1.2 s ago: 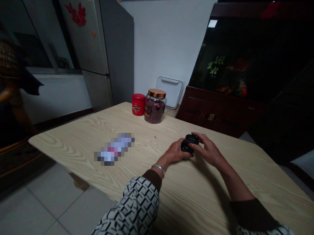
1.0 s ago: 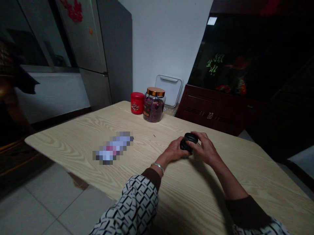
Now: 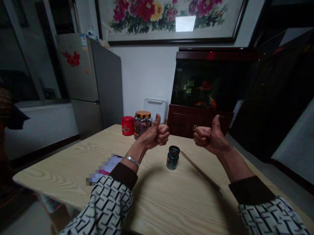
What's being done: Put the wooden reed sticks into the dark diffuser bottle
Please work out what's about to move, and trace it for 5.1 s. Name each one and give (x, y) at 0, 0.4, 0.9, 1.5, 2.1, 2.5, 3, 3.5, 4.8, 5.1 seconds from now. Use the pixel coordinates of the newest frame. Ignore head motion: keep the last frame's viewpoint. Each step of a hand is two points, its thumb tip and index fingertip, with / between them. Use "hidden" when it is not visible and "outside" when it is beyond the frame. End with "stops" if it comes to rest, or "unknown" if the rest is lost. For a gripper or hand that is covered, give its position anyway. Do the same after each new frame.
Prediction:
round dark bottle cap: (174, 150) (174, 150) (174, 150) (173, 149) (173, 150) (174, 150) (180, 146) (180, 181) stops
left hand: (158, 113)/(159, 132) (154, 118)/(157, 139) (157, 131)/(158, 145) (177, 164)/(172, 154) stops
right hand: (217, 114)/(208, 135) (218, 119)/(210, 142) (196, 135)/(194, 150) (171, 154)/(169, 147) (171, 158)/(167, 140) (171, 157)/(169, 141) (180, 150)/(180, 140) (180, 178)/(184, 173) (194, 164)/(195, 166) (194, 156)/(196, 158)

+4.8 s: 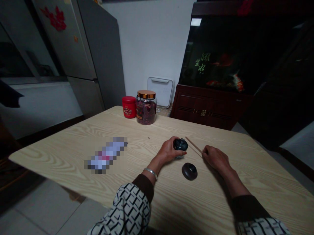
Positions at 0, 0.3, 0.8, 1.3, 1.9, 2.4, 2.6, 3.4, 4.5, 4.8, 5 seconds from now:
thin wooden reed stick: hidden (203, 141) (215, 116) (197, 122) (197, 122) (197, 122) (197, 122) hidden hidden hidden hidden
thin wooden reed stick: hidden hidden hidden hidden (197, 149) (218, 122) (219, 118) hidden hidden hidden hidden
thin wooden reed stick: hidden hidden hidden hidden hidden hidden hidden hidden (207, 119) (197, 122) (197, 122)
right hand: (205, 152)/(204, 154) (207, 145)/(208, 147) (208, 121)/(210, 122) (198, 145)/(198, 147) (199, 151)/(198, 152) (220, 121)/(222, 120) (217, 120)/(219, 119) (202, 150)/(202, 151) (200, 125)/(203, 124) (199, 136)/(199, 138) (203, 151)/(203, 151)

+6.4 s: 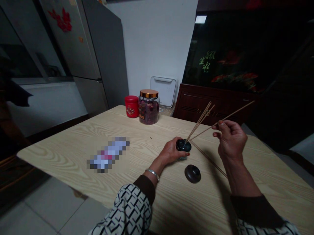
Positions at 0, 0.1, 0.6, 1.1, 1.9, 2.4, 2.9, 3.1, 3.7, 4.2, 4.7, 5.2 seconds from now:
thin wooden reed stick: hidden hidden hidden (205, 152) (210, 155) (230, 114) (215, 112) (206, 117) (202, 123) (202, 123) (202, 123) hidden
thin wooden reed stick: hidden hidden hidden (216, 163) (216, 163) (216, 163) (216, 163) (216, 163) (216, 163) (210, 155) (231, 126) (207, 131)
right hand: (220, 121)/(221, 123) (215, 122)/(217, 123) (202, 137)/(202, 139) (207, 152)/(206, 152) (214, 155)/(213, 155) (226, 121)/(226, 120) (205, 122)/(208, 121) (198, 127)/(200, 127) (210, 156)/(209, 155) (208, 152)/(208, 153) (213, 122)/(214, 123) (194, 132)/(195, 132)

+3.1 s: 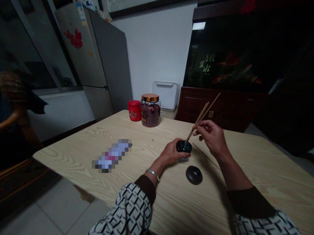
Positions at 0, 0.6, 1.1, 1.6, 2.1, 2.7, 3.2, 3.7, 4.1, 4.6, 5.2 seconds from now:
dark glass diffuser bottle: (184, 149) (183, 149) (184, 149) (183, 150) (184, 149) (183, 149) (186, 145) (189, 137) stops
thin wooden reed stick: (204, 117) (201, 123) (201, 123) (201, 123) hidden hidden hidden hidden hidden hidden hidden
thin wooden reed stick: (209, 158) (209, 158) (206, 153) (213, 119) (192, 124) hidden hidden hidden hidden hidden hidden
left hand: (190, 156)/(185, 141) (190, 156)/(185, 142) (190, 156)/(185, 142) (190, 156)/(185, 141) (190, 156)/(185, 141) (189, 156)/(184, 141) (186, 156)/(179, 137) (180, 149)/(181, 139) (191, 125)/(187, 86) (189, 139)/(183, 94) (178, 135)/(176, 129)
right hand: (195, 126)/(198, 126) (212, 158)/(211, 156) (209, 153)/(210, 154) (211, 121)/(212, 122) (193, 132)/(194, 132) (189, 151)/(187, 144) (185, 144)/(186, 139) (198, 140)/(200, 136) (270, 122)/(263, 81) (305, 137)/(281, 90) (197, 135)/(199, 130)

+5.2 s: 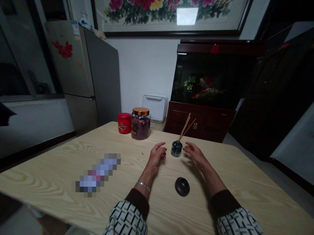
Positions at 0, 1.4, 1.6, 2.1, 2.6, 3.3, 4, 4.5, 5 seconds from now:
dark glass diffuser bottle: (177, 149) (174, 161) (175, 162) (174, 162) (174, 161) (175, 161) (173, 160) (173, 161) (174, 164)
round dark bottle cap: (182, 187) (182, 187) (183, 184) (182, 146) (177, 151) stops
left hand: (168, 147)/(166, 141) (181, 169)/(177, 154) (180, 169)/(176, 154) (180, 169)/(176, 155) (180, 169)/(177, 154) (181, 169)/(177, 155) (180, 169)/(177, 155) (180, 168)/(176, 156) (161, 145)/(165, 144)
right hand: (184, 146)/(186, 142) (200, 170)/(201, 168) (184, 193)/(179, 177) (181, 147)/(183, 139) (174, 155)/(176, 145) (193, 148)/(193, 142) (175, 157)/(176, 144) (173, 156)/(176, 148) (193, 151)/(186, 153)

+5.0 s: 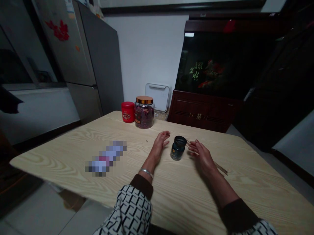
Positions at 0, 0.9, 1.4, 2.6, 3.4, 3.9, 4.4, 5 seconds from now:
round dark bottle cap: (181, 141) (181, 141) (181, 141) (181, 141) (180, 141) (181, 140) (195, 134) (185, 170)
left hand: (166, 133)/(170, 132) (100, 49)/(166, 64) (131, 78)/(164, 112) (180, 151)/(175, 138) (183, 155)/(180, 145) (184, 155)/(180, 145) (184, 155)/(180, 143) (184, 154)/(180, 142)

